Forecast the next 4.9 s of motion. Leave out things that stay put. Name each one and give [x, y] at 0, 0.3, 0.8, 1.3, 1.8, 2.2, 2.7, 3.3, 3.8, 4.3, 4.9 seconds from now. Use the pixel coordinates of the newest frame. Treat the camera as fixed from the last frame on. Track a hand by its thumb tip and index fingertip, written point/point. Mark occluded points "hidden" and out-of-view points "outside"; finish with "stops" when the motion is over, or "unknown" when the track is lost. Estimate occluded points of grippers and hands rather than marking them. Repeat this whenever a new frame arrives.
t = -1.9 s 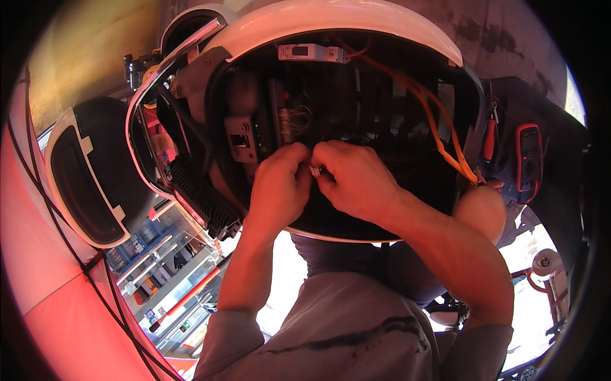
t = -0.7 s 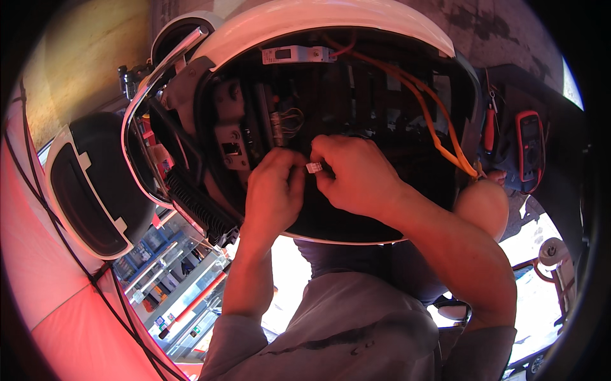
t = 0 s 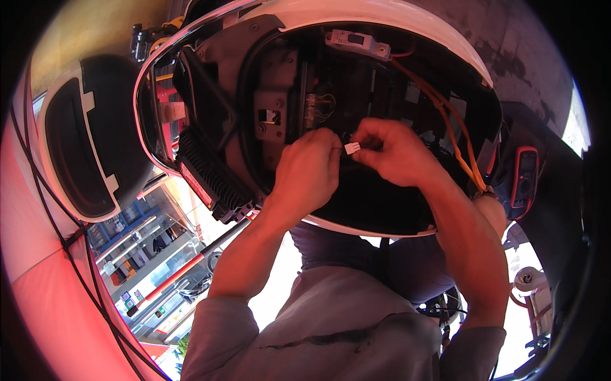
small white connector with wires: [352, 148] [355, 149] [355, 147] [358, 148] [357, 150] [358, 152] [358, 151] [357, 150] [361, 142] stops

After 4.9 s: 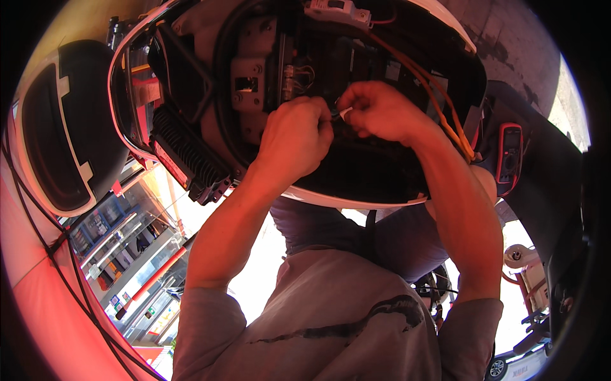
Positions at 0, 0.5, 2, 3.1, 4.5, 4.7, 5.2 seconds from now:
small white connector with wires: [346, 112] [344, 111] [338, 113] [337, 113] [325, 126] [328, 123] [340, 115]
left hand: [324, 122]/[323, 116] [320, 121]/[316, 121] [321, 118]/[320, 116] [320, 116]/[319, 116] [311, 124]/[311, 116] [313, 122]/[315, 113] [316, 110]/[318, 90]
right hand: [345, 119]/[342, 113] [346, 113]/[338, 109] [340, 112]/[337, 110] [338, 112]/[335, 108] [333, 130]/[328, 121] [334, 132]/[331, 122] [343, 120]/[344, 111]

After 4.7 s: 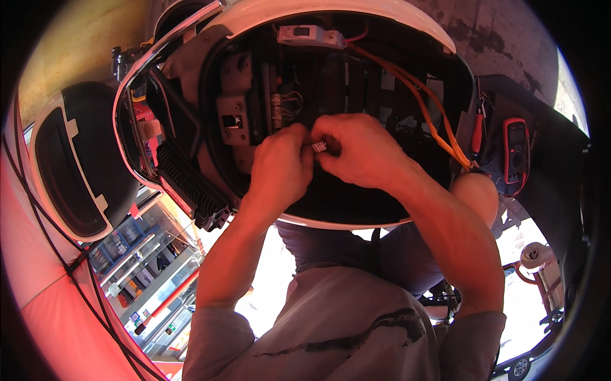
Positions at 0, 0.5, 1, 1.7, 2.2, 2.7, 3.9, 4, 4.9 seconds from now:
small white connector with wires: [319, 147] [332, 137] [322, 133] [318, 127] [321, 130] [327, 126] [327, 136] [322, 141] [314, 154]
left hand: [304, 147]/[306, 137] [308, 134]/[309, 113] [298, 119]/[305, 112] [302, 140]/[305, 116] [313, 147]/[317, 136] [309, 137]/[309, 129] [312, 140]/[312, 135] [306, 141]/[308, 136] [298, 153]/[300, 145]
right hand: [324, 155]/[321, 145] [335, 141]/[336, 132] [325, 136]/[327, 127] [319, 128]/[319, 126] [324, 125]/[321, 126] [331, 129]/[326, 121] [328, 144]/[327, 135] [327, 149]/[325, 139] [321, 156]/[317, 145]

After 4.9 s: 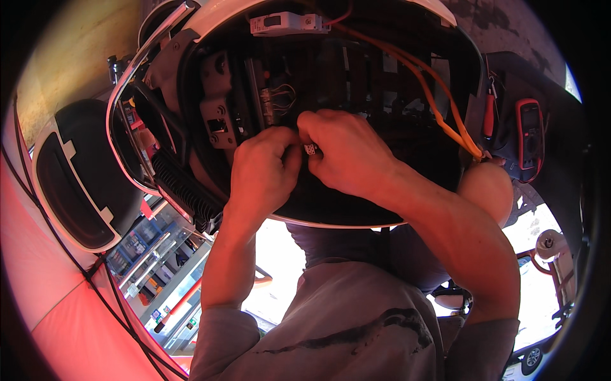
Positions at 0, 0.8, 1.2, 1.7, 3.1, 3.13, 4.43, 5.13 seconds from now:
small white connector with wires: [310, 150] [318, 140] [324, 128] [327, 125] [330, 129] [329, 129] [324, 129] [321, 126]
left hand: [293, 149]/[295, 141] [297, 147]/[300, 136] [301, 140]/[302, 131] stops
right hand: [318, 151]/[313, 140] [325, 147]/[322, 135] [327, 135]/[327, 127] [333, 131]/[332, 123] [334, 137]/[332, 126] [334, 137]/[333, 126] [330, 139]/[327, 127] [322, 134]/[323, 126]

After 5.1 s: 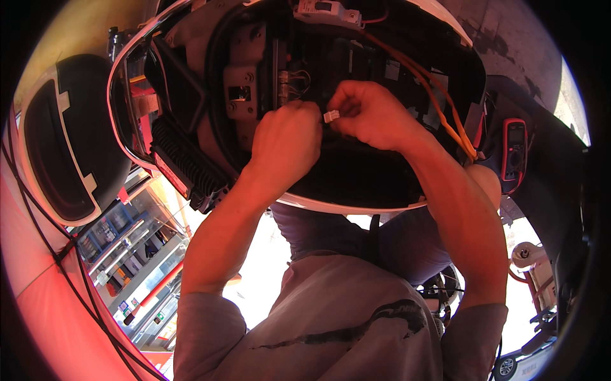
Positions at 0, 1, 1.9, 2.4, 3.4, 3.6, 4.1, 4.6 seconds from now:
small white connector with wires: [331, 115] [326, 126] [309, 134] [322, 128] [313, 127] [311, 125] [333, 127] [328, 143]
black finned motor controller with red and white label: [190, 165] [190, 165] [190, 165] [191, 161] [164, 246] [158, 269] [274, 155] [367, 84]
left hand: [311, 126]/[310, 123] [311, 130]/[308, 126] [177, 196]/[187, 184] [185, 175]/[201, 165] [167, 260]/[170, 202] [153, 255]/[169, 183] [273, 141]/[318, 93] [385, 80]/[387, 71]
right hand: [332, 122]/[333, 115] [330, 133]/[330, 124] [317, 145]/[307, 132] [328, 142]/[319, 128] [315, 136]/[310, 125] [312, 135]/[308, 124] [330, 140]/[325, 127] [330, 154]/[323, 144]

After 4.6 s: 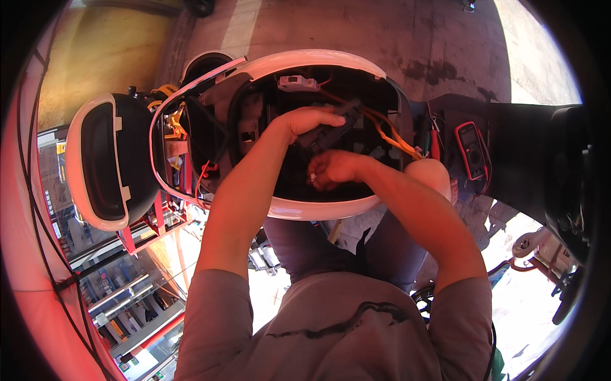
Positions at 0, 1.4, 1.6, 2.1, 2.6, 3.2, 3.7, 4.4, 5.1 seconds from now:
small white connector with wires: [312, 177] [284, 173] [285, 183] [282, 195] [282, 196] [286, 190] [283, 198] stops
black finned motor controller with red and white label: [331, 127] [225, 193] [225, 196] [228, 190] [233, 186] [233, 183] [231, 174] [232, 167] [227, 172]
left hand: [342, 121]/[347, 117] [209, 209]/[226, 165] [207, 218]/[220, 171] [198, 225]/[217, 173] [197, 227]/[218, 173] [197, 224]/[220, 172] [199, 224]/[219, 173] [200, 223]/[223, 172] [200, 219]/[226, 172]
right hand: [314, 185]/[309, 179] [286, 176]/[279, 173] [289, 187]/[280, 182] [290, 194]/[282, 193] [290, 193]/[278, 190] [292, 185]/[281, 184] [288, 195]/[279, 186] [287, 197]/[278, 195] [288, 196]/[280, 193]

